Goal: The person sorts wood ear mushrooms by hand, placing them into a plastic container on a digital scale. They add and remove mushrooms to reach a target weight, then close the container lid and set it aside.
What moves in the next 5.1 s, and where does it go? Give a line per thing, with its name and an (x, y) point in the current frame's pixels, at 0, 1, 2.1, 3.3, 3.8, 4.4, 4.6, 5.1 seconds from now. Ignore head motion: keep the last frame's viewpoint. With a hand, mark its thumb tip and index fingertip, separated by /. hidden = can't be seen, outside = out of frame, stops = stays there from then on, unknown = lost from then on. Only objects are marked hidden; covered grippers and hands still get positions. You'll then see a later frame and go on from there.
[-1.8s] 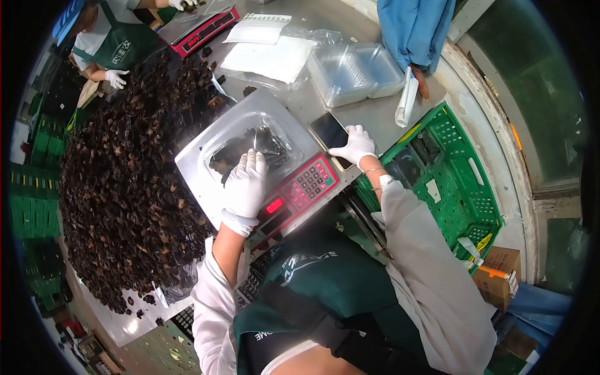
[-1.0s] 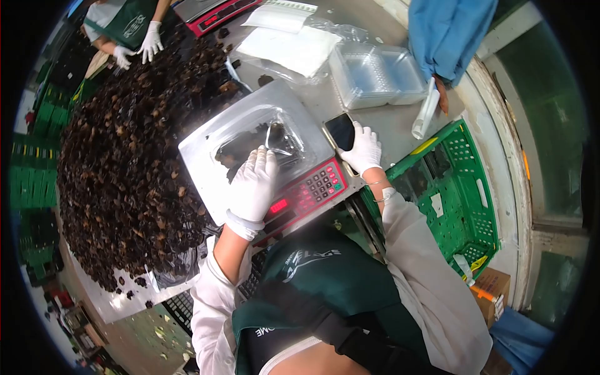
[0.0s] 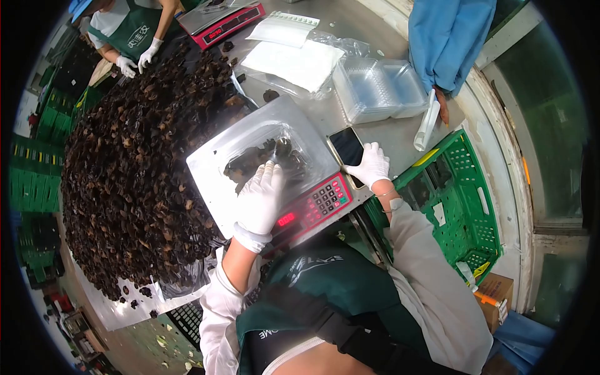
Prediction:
clear plastic clamshell container: (265, 157) (265, 157) (269, 159) (273, 170) (264, 161) stops
left hand: (275, 182)/(275, 168) (275, 181)/(275, 168) (275, 177)/(273, 165) (235, 147)/(243, 149) (219, 173)/(222, 165) (303, 175)/(303, 157) (300, 173)/(299, 159) (296, 177)/(295, 166)
right hand: (345, 169)/(365, 150) (351, 163)/(366, 148) (356, 154)/(369, 154) (307, 200)/(307, 196) (324, 169)/(322, 159) (311, 166)/(310, 160) (308, 169)/(306, 160) (317, 155)/(316, 153)

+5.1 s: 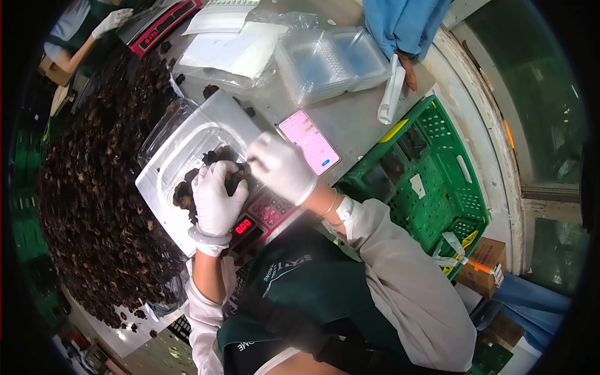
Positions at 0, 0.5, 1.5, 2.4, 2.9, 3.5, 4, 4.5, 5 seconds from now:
clear plastic clamshell container: (206, 161) (206, 161) (206, 176) (214, 188) (215, 186) (220, 182) (214, 195) (210, 202) (210, 202)
left hand: (240, 184)/(236, 173) (191, 209)/(183, 190) (190, 252)/(182, 237) (203, 240)/(200, 237) (207, 241)/(200, 236) (133, 283)/(134, 268) (189, 233)/(186, 230) (177, 256)/(176, 243) (170, 270)/(169, 258)
right hand: (255, 157)/(253, 155) (325, 219)/(331, 214) (207, 105)/(210, 94) (258, 179)/(261, 192) (281, 162)/(273, 177) (316, 160)/(303, 167) (249, 204)/(253, 179) (318, 139)/(317, 137) (320, 128)/(324, 130)

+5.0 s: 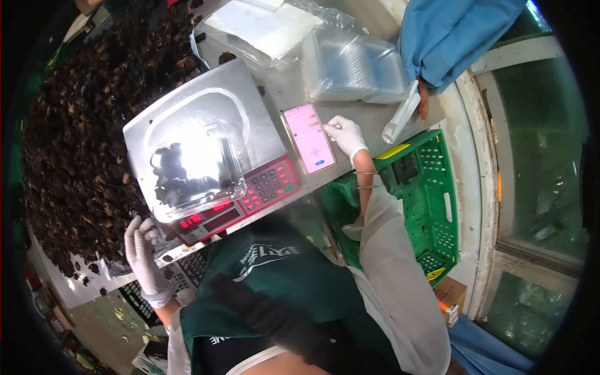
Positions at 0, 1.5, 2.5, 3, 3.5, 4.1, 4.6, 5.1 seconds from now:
left hand: (136, 231)/(138, 218) (137, 240)/(141, 227) (140, 237)/(144, 225) (136, 239)/(139, 228) (137, 235)/(140, 223) (142, 235)/(147, 224) stops
right hand: (324, 128)/(327, 131) (322, 127)/(329, 132) (319, 132)/(329, 132) (324, 156)/(321, 119) (317, 144)/(325, 111) (321, 133)/(332, 118) (310, 133)/(325, 128) (322, 134)/(332, 134)

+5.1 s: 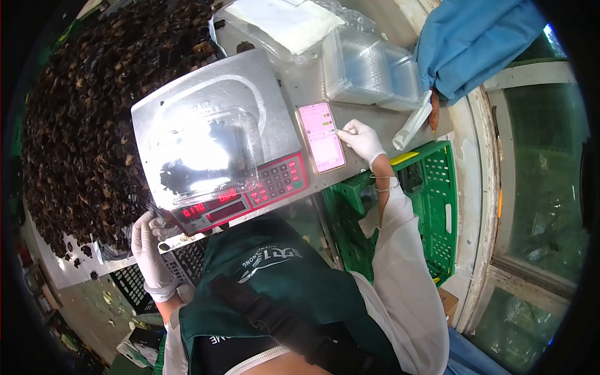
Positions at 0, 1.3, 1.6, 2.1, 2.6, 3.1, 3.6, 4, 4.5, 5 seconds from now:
right hand: (335, 134)/(343, 135) (327, 144)/(342, 139) (326, 143)/(342, 130) (323, 133)/(342, 112) (333, 132)/(339, 130) (325, 145)/(338, 133) (327, 148)/(338, 134) (333, 140)/(339, 135) (332, 129)/(338, 132) (314, 138)/(336, 122)

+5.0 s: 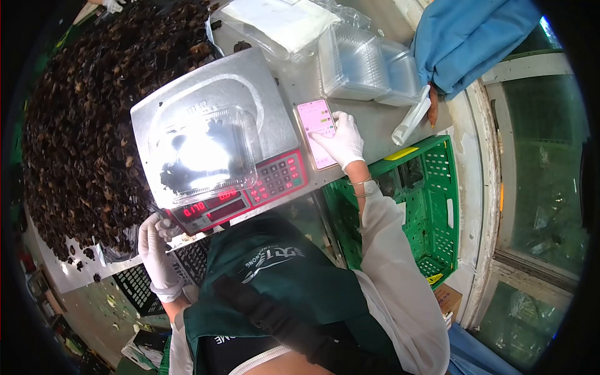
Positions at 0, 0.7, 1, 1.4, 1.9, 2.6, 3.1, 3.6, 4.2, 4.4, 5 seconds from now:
clear plastic clamshell container: (205, 156) (205, 156) (205, 156) (205, 156) (205, 153) (207, 224) (301, 217) (433, 212) (430, 204) hidden hidden
clear plastic clamshell container: hidden hidden hidden hidden hidden hidden hidden (407, 84) (378, 67) (365, 65) (431, 9)
right hand: (313, 135)/(334, 119) (313, 134)/(335, 113) (330, 123)/(337, 121) (361, 120)/(362, 115) (261, 161)/(263, 139) (283, 184)/(274, 177) (340, 205)/(370, 189) (436, 225)/(431, 227) (347, 73)/(361, 69) (337, 65)/(338, 72) (404, 66)/(400, 57)

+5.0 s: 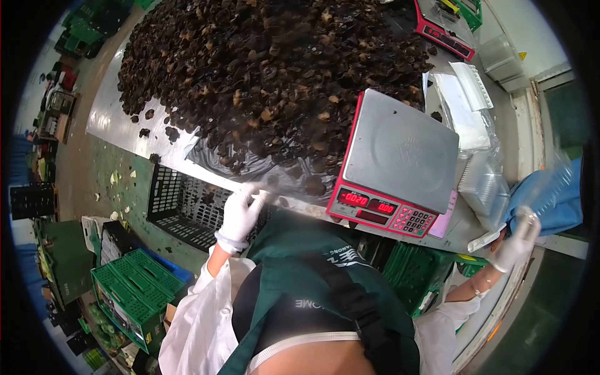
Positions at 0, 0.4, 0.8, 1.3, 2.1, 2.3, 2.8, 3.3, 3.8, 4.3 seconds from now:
clear plastic clamshell container: (544, 192) (412, 166) stops
dark wood ear mushroom piece: hidden hidden hidden hidden hidden hidden (235, 150) (167, 175) hidden hidden
dark wood ear mushroom piece: hidden hidden hidden hidden hidden hidden (278, 151) (405, 176) hidden hidden
left hand: (265, 195)/(263, 187) (251, 150)/(250, 147) (249, 171)/(250, 168) (248, 155)/(246, 146) (173, 167)/(165, 154) (211, 163)/(211, 157) (230, 148)/(234, 147) (164, 179)/(160, 170) (236, 151)/(234, 151) (241, 176)/(239, 172)
right hand: (524, 215)/(524, 210) (399, 210)/(406, 196) (280, 159)/(286, 138) (299, 184)/(306, 169) (261, 181)/(258, 168) (266, 170)/(266, 158) (272, 150)/(271, 142) (408, 161)/(411, 154) (264, 156)/(260, 139) (254, 144)/(252, 140)

